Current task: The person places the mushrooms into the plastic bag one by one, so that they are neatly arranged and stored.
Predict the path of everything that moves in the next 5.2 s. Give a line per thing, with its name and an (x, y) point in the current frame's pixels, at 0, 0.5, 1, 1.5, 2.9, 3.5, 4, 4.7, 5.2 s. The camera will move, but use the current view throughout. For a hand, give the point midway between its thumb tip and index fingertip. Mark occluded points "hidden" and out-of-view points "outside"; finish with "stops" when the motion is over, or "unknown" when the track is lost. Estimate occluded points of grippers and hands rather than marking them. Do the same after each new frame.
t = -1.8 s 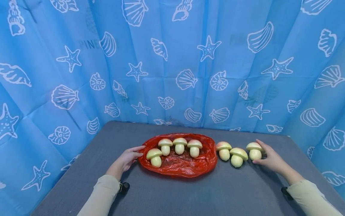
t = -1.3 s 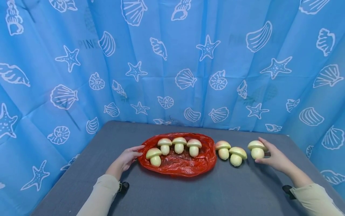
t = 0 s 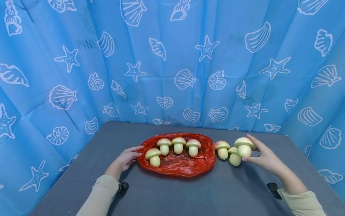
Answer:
pale yellow toy mushroom: (244, 147) (236, 147) (229, 146) (220, 146) (193, 154) (187, 156) (181, 157) (175, 158) (173, 159)
right hand: (248, 147) (240, 147) (232, 145) (224, 145) (197, 154) (190, 155) (184, 156) (178, 159) (177, 158)

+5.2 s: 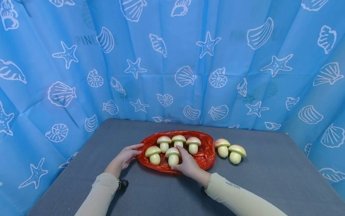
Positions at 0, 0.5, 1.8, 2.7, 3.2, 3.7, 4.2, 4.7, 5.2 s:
right hand: (177, 156) (176, 156) (184, 154) (198, 149) (204, 148) (210, 147) (214, 147) (220, 147) (225, 147)

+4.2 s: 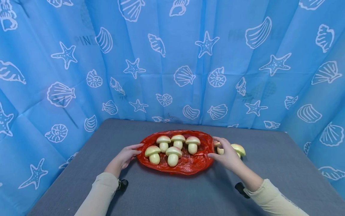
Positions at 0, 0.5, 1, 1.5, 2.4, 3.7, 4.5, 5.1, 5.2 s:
right hand: (213, 146) (219, 146) (224, 146) (229, 147) (234, 151) (237, 151) (240, 151) stops

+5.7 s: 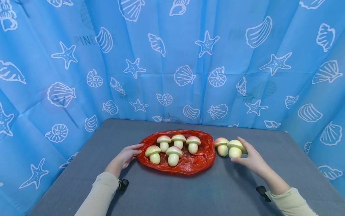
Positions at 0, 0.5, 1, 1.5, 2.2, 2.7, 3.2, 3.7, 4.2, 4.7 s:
pale yellow toy mushroom: (236, 149) (230, 148) (220, 148) (212, 149) (203, 152) (196, 156) (193, 158) (190, 157) stops
right hand: (238, 148) (233, 147) (224, 147) (215, 148) (205, 152) (199, 156) (196, 158) (194, 157) (196, 157) (203, 153)

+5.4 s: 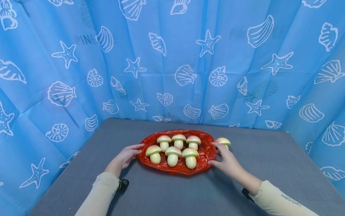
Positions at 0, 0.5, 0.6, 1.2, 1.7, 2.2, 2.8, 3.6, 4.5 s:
pale yellow toy mushroom: (223, 143) (223, 143) (223, 143) (223, 143) (223, 143) (223, 146) (226, 145) (219, 140) (205, 150)
right hand: (214, 152) (221, 150) (222, 149) (226, 148) (225, 147) (226, 146) (229, 144) (224, 139) (208, 149)

